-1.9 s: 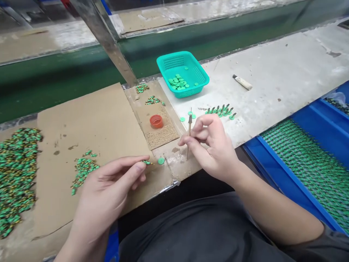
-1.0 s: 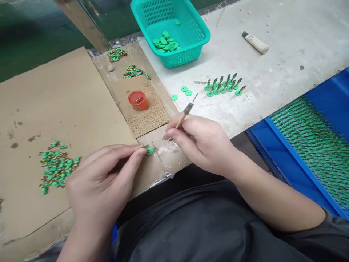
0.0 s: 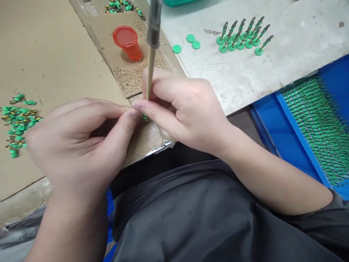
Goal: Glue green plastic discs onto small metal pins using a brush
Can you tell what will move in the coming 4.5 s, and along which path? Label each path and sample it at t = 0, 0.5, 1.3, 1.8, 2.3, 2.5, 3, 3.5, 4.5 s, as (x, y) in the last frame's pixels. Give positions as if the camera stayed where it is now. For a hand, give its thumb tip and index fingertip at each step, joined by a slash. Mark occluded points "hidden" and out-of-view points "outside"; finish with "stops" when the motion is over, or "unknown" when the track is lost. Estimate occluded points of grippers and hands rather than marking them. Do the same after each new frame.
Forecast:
wooden-handled glue brush: (152, 51) (151, 56) (166, 50) (157, 62) (135, 101) (194, 37) (156, 55) (124, 75) (206, 78)
green plastic disc: (145, 116) (144, 115) (142, 112) (142, 115) (141, 112) (140, 110) (143, 112) (136, 117) (110, 136)
right hand: (126, 104)/(142, 113) (124, 106)/(143, 115) (133, 93)/(149, 109) (131, 105)/(132, 107) (128, 108)/(129, 115) (143, 80)/(153, 99) (131, 98)/(136, 103) (132, 107)/(126, 107) (174, 88)/(183, 106)

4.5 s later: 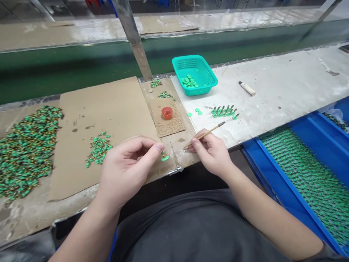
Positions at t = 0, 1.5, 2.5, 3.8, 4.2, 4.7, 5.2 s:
wooden-handled glue brush: (205, 135) (203, 134) (188, 140) (227, 156) (262, 162) (267, 160) (269, 152)
green plastic disc: (165, 158) (180, 149) hidden (188, 152) hidden hidden hidden
small metal pin with green bead: (163, 154) (179, 149) hidden (185, 148) hidden hidden hidden
left hand: (159, 145)/(160, 155) (177, 150)/(179, 149) (176, 150)/(178, 152) (188, 143)/(182, 147) (236, 109)/(231, 112) (226, 99)/(218, 97) (203, 113)/(198, 108)
right hand: (191, 139)/(193, 146) (187, 145)/(187, 149) (179, 148)/(177, 151) (213, 157)/(209, 163) (250, 162)/(243, 168) (259, 161)/(254, 166) (264, 158)/(249, 151)

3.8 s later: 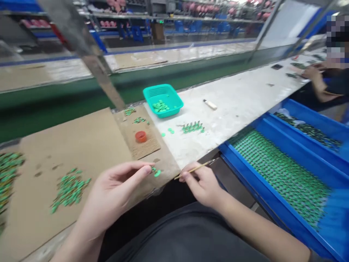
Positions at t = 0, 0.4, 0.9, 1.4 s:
wooden-handled glue brush: (195, 168) (225, 167) (229, 164) (226, 158)
left hand: (154, 165)/(153, 169) (200, 125)/(198, 128) (191, 118)/(185, 117) (176, 131)/(172, 128)
right hand: (183, 172)/(182, 178) (214, 170)/(211, 176) (222, 167)/(219, 172) (222, 164)/(212, 159)

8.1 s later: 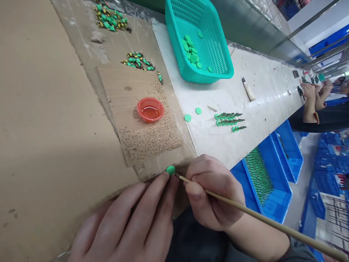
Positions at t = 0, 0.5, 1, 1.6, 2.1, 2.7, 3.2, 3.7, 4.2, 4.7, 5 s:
wooden-handled glue brush: (256, 215) (253, 213) (260, 175) (230, 182) (235, 184) (256, 197) outside outside (254, 168) (233, 157) (228, 156)
green plastic disc: hidden hidden (171, 170) (167, 178) (162, 186) (162, 186) (162, 186) (162, 186) (162, 181) stops
small metal pin with green bead: hidden hidden hidden hidden hidden hidden hidden (170, 254) (168, 188) (169, 186) (171, 187)
right hand: (188, 187)/(186, 193) (184, 185)/(183, 193) (215, 168)/(212, 176) (215, 187)/(212, 179) (219, 202)/(214, 174) (240, 203)/(224, 189) unknown

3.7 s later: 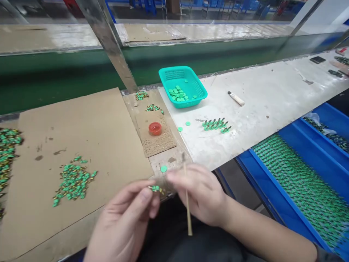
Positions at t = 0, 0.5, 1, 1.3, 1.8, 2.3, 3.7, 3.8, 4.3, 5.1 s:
wooden-handled glue brush: (187, 195) (197, 145) (196, 144) (196, 145) (180, 146) (174, 145) (180, 150) (176, 154) (192, 152) (204, 175)
green plastic disc: (164, 169) (164, 168) (164, 168) (164, 168) (166, 167) hidden (165, 171) (165, 171) (164, 168) (169, 181)
small metal pin with green bead: (155, 188) (162, 166) (164, 167) (165, 167) (166, 168) hidden hidden hidden (163, 170) (167, 178)
left hand: (147, 184)/(156, 185) (159, 166)/(162, 167) (161, 167)/(163, 167) (162, 167)/(164, 167) (164, 168)/(164, 166) (163, 169)/(163, 167) (164, 169)/(163, 168) (164, 170)/(163, 169) (161, 171)/(161, 170) (171, 178)/(166, 178)
right hand: (182, 186)/(167, 175) (192, 153)/(195, 147) (188, 151)/(185, 153) (187, 155)/(184, 157) (166, 161)/(170, 167) (162, 163)/(164, 166) (164, 168)/(167, 172) (163, 169)/(166, 173) (174, 163)/(178, 167) (194, 181)/(191, 187)

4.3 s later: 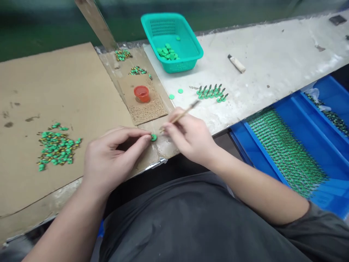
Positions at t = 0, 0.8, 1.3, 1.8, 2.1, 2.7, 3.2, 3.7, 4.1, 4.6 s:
wooden-handled glue brush: (181, 115) (195, 140) (247, 146) (256, 145) (253, 144) (232, 155) (201, 87) (176, 115) (188, 111) (183, 83)
green plastic disc: (154, 137) (158, 143) hidden hidden hidden hidden hidden hidden hidden hidden
green plastic disc: (181, 91) (181, 91) (181, 91) (181, 91) (176, 98) (164, 114) (152, 130) stops
left hand: (149, 137)/(149, 136) (155, 135)/(151, 138) (218, 88)/(216, 93) (194, 64)/(185, 69) (183, 91)/(176, 86) (154, 129)/(159, 132) (145, 144)/(147, 131) (135, 172)/(140, 157) (134, 157)/(139, 144) (143, 144)/(139, 123)
right hand: (161, 126)/(166, 132) (183, 145)/(181, 151) (236, 147)/(232, 153) (244, 144)/(238, 148) (243, 146)/(238, 153) (228, 150)/(212, 147) (181, 86)/(182, 94) (161, 115)/(150, 117) (172, 109)/(162, 106) (164, 80)/(156, 78)

